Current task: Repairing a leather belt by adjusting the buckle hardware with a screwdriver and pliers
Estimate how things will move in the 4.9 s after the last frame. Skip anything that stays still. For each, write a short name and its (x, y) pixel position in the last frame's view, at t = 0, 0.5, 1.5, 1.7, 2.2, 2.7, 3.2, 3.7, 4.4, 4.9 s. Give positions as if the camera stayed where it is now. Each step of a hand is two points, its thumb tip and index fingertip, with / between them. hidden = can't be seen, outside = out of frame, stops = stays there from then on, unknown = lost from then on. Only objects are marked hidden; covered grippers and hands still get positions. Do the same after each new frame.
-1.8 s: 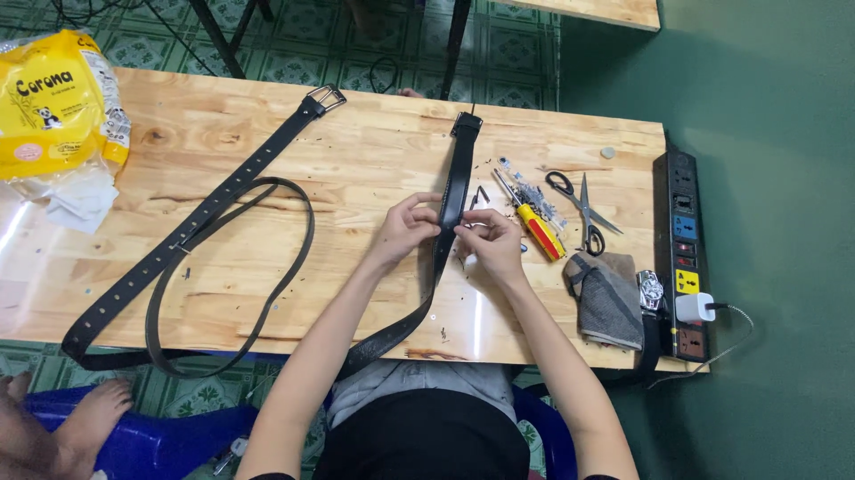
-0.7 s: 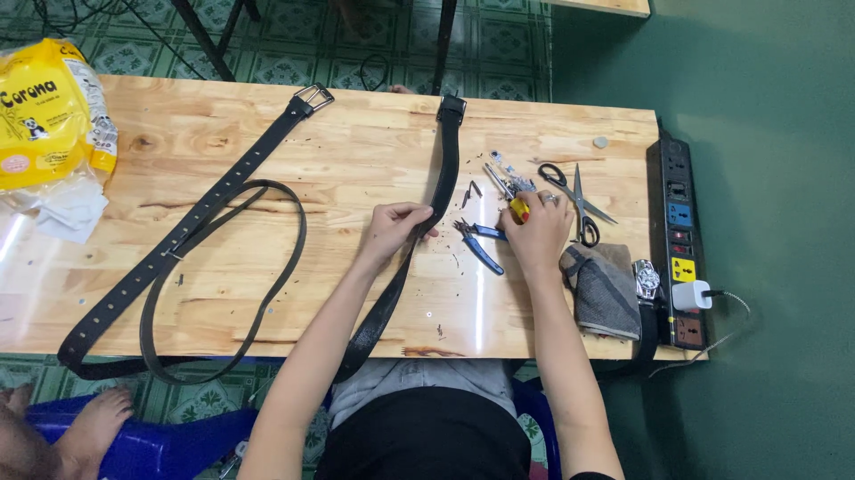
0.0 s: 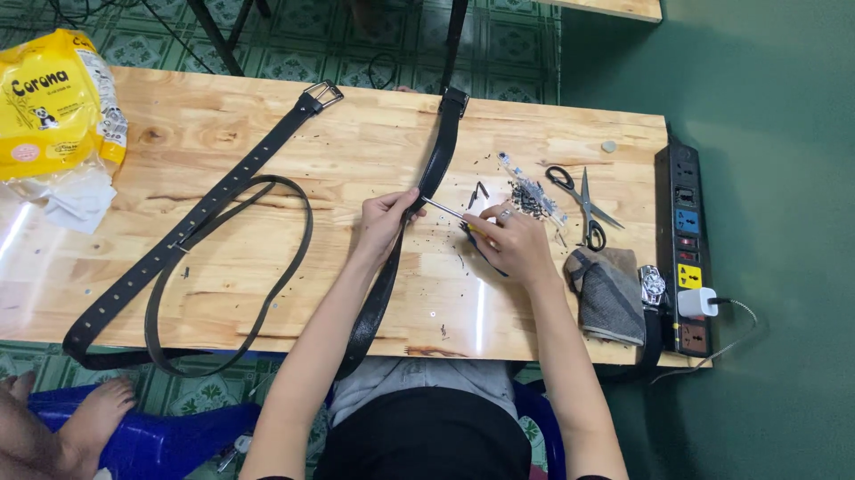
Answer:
yellow and red screwdriver: (474, 225) (474, 225) (471, 228) (462, 242) (457, 226) (459, 228) (461, 245) (510, 216) (515, 203) (521, 212)
left hand: (419, 191)/(422, 196) (425, 195)/(423, 196) (422, 200)/(413, 188) (422, 199)/(412, 187) (417, 197)/(409, 185) (416, 196)/(412, 184) (418, 196)/(415, 181) (410, 185)/(414, 185) (413, 189)/(417, 189) (417, 195)/(420, 192)
right hand: (476, 231)/(467, 222) (475, 227)/(467, 220) (465, 232)/(451, 215) (448, 238)/(442, 219) (455, 237)/(441, 214) (449, 230)/(438, 213) (449, 228)/(440, 218) (499, 224)/(496, 204) (513, 213)/(512, 195) (501, 229)/(500, 219)

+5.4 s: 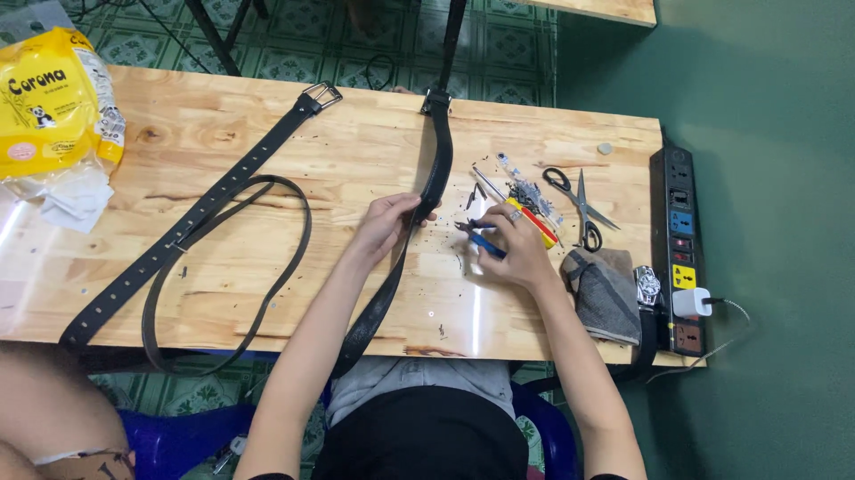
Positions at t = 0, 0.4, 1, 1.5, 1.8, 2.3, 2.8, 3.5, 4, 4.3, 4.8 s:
plain black leather belt: (406, 240) (420, 244) (424, 247) (417, 253) (418, 256) (418, 257) (417, 258) (407, 256) (419, 253) stops
blue-handled cutting pliers: (482, 239) (478, 232) (483, 240) (483, 253) (475, 264) (467, 255) (484, 255) (479, 263) (470, 239) (477, 237) (479, 239)
left hand: (422, 200)/(429, 197) (438, 213)/(443, 207) (442, 221)/(446, 211) (426, 219)/(443, 199) (448, 228)/(445, 214) (441, 220)/(441, 223) (438, 228)/(442, 201) (426, 214)/(423, 215) (433, 211)/(440, 214) (439, 210)/(446, 216) (438, 218)/(444, 220)
right hand: (476, 248)/(480, 228) (467, 241)/(468, 214) (466, 241)/(466, 218) (474, 244)/(471, 219) (469, 248)/(464, 226) (465, 247)/(460, 228) (477, 240)/(474, 224) (465, 249)/(462, 236) (463, 239)/(467, 216) stops

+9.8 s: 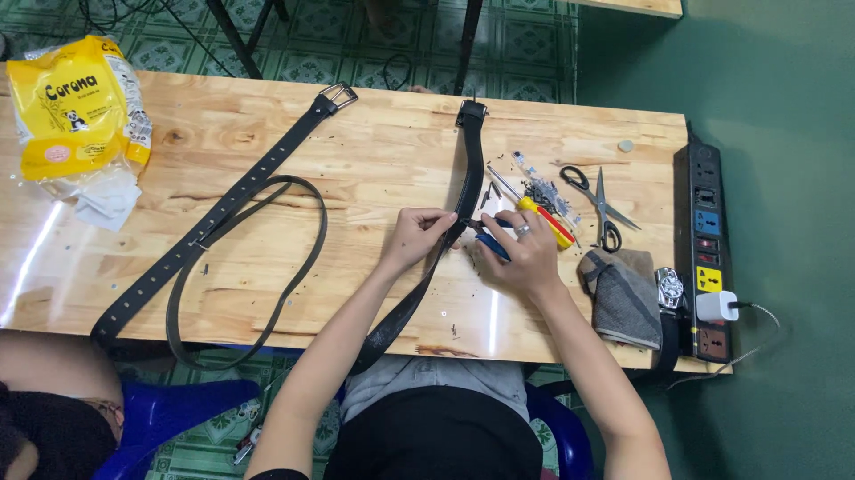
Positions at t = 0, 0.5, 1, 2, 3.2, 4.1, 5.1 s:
left hand: (457, 218)/(465, 220) (453, 213)/(458, 213) (461, 213)/(463, 211) (449, 223)/(453, 224) (447, 218)/(453, 228) (445, 221)/(450, 223) (446, 204)/(447, 213)

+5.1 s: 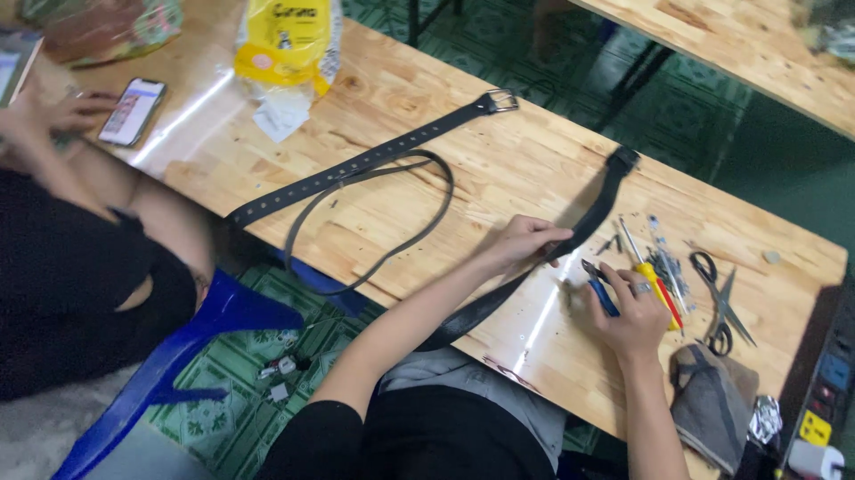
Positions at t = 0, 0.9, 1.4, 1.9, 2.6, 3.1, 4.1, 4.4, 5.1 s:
blue-handled cutting pliers: (601, 289) (612, 284) (611, 283) (611, 283) (607, 281) (610, 280) (606, 278) (613, 279) (624, 285)
left hand: (575, 235)/(570, 243) (588, 251)/(581, 253) (581, 237)/(575, 245) (577, 247)/(573, 248) (572, 241)/(570, 245) (570, 231)/(574, 227) (563, 230)/(564, 229) (577, 227)/(580, 229) (582, 246)/(590, 229)
right hand: (589, 283)/(601, 266) (599, 281)/(609, 262) (600, 277)/(612, 260) (601, 278)/(612, 261) (594, 279)/(608, 260) (599, 277)/(613, 262) (596, 278)/(608, 261) (602, 278)/(616, 260) (610, 281)/(630, 263)

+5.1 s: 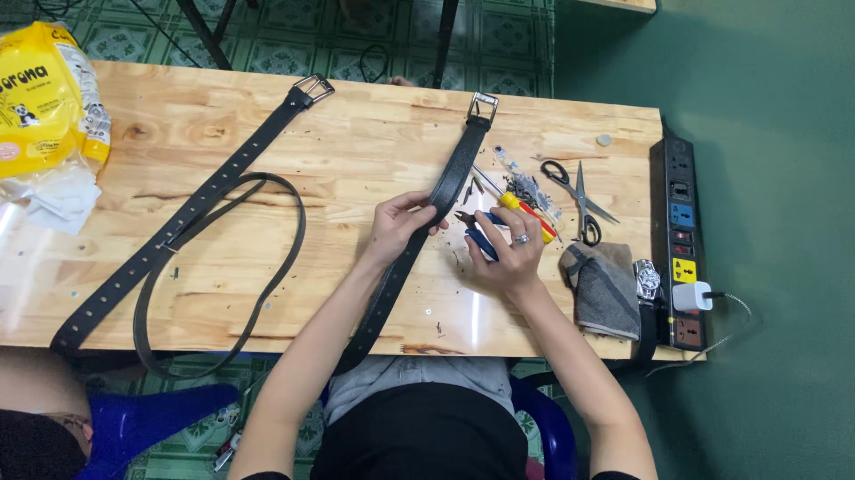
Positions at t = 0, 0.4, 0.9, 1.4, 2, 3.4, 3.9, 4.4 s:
blue-handled cutting pliers: (478, 235) (465, 238) (458, 239) (454, 238) (468, 236) stops
right hand: (466, 236)/(474, 213) (457, 239)/(459, 218) (452, 237)/(454, 214) (446, 236)/(451, 214) (456, 237)/(458, 219) (454, 233)/(454, 216) (452, 234)/(457, 211) (452, 236)/(451, 217)

